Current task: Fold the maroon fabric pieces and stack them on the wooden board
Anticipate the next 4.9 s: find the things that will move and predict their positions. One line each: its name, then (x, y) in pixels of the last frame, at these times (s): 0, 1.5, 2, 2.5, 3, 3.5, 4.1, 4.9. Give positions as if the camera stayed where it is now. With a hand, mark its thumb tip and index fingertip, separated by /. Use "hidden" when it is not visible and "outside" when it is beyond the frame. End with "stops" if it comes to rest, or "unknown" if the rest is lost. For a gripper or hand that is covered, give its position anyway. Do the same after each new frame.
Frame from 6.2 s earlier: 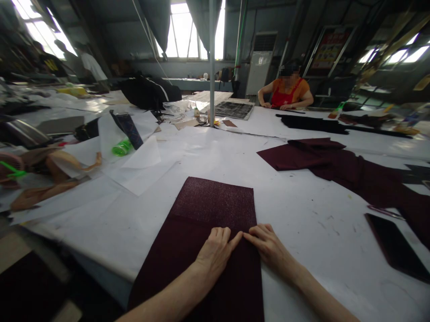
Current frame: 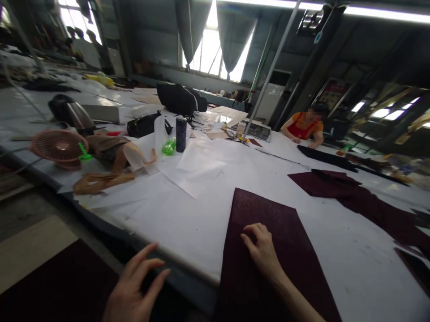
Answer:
maroon fabric piece: (272, 284) (273, 260) (274, 261) (276, 272) (278, 276) (280, 281) (284, 282) (286, 277)
left hand: (164, 274)/(159, 269) (235, 223)/(240, 224) (234, 227)/(237, 225) (238, 235)/(244, 224) (243, 238)/(251, 227) (253, 241)/(262, 232) (267, 246)/(276, 237) (285, 255)/(293, 245)
right hand: (245, 235)/(245, 233) (251, 230)/(242, 225) (250, 230)/(241, 225) (253, 232)/(245, 225) (268, 236)/(259, 230) (281, 240)/(271, 234) (296, 245)/(285, 242) (317, 255)/(305, 252)

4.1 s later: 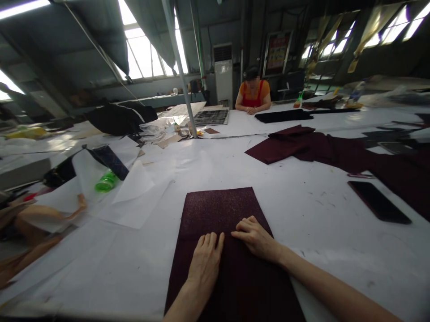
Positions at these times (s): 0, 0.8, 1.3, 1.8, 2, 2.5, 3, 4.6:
maroon fabric piece: (230, 284) (244, 276) (251, 273) (250, 278) (245, 281) (231, 292) (201, 295) hidden
left hand: (213, 250)/(224, 234) (234, 249)/(243, 232) (244, 249)/(255, 233) (247, 248)/(257, 232) (245, 248)/(255, 233) (189, 253)/(193, 242) (172, 269)/(165, 248) unknown
right hand: (240, 235)/(230, 236) (262, 234)/(253, 236) (270, 235)/(262, 237) (280, 235)/(270, 232) (272, 243)/(260, 235) (284, 244)/(270, 237) (185, 243)/(183, 243) outside

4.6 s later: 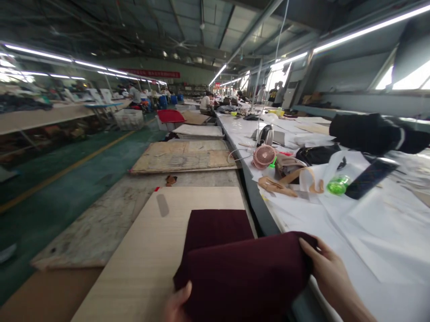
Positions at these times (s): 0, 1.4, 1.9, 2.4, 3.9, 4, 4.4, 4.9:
maroon fabric piece: (242, 279) (222, 255) (222, 253) (221, 254) (257, 241) stops
left hand: (195, 277)/(210, 269) (187, 251)/(184, 258) stops

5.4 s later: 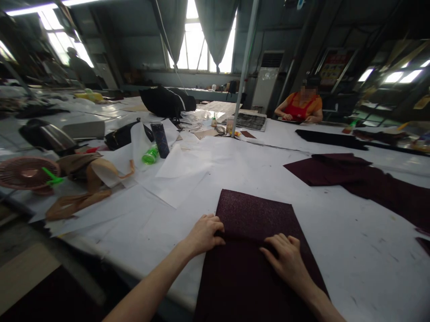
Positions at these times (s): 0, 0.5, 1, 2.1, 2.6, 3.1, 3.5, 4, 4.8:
maroon fabric piece: (259, 286) (258, 280) (256, 273) (259, 279) (261, 290) (262, 297) (269, 299) (274, 300) (274, 295)
left hand: (224, 245)/(223, 234) (223, 244)/(220, 232) (215, 232)/(221, 233) (215, 238)/(220, 230) (220, 245)/(228, 232) (227, 247)/(237, 235) (236, 251)/(248, 238) (248, 255)/(262, 243) (273, 262)/(285, 249)
right hand: (264, 248)/(265, 245) (236, 240)/(231, 237) (234, 235)/(224, 232) (233, 239)/(223, 234) (243, 241)/(233, 236) (258, 246)/(246, 239) (271, 249)/(260, 246) (283, 254)/(272, 247) (311, 262)/(297, 254)

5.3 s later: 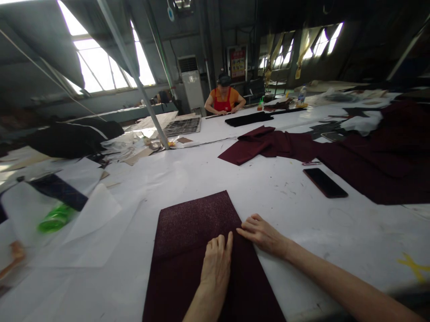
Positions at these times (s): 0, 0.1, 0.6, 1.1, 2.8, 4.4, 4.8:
maroon fabric piece: (208, 290) (209, 289) (210, 297) (197, 291) hidden outside hidden
left hand: (222, 252)/(230, 233) (223, 251)/(230, 233) (185, 267)/(188, 249) outside/(122, 302) unknown
right hand: (246, 235)/(238, 232) (252, 232)/(243, 230) (238, 243)/(231, 235) (176, 257)/(175, 261) outside outside outside

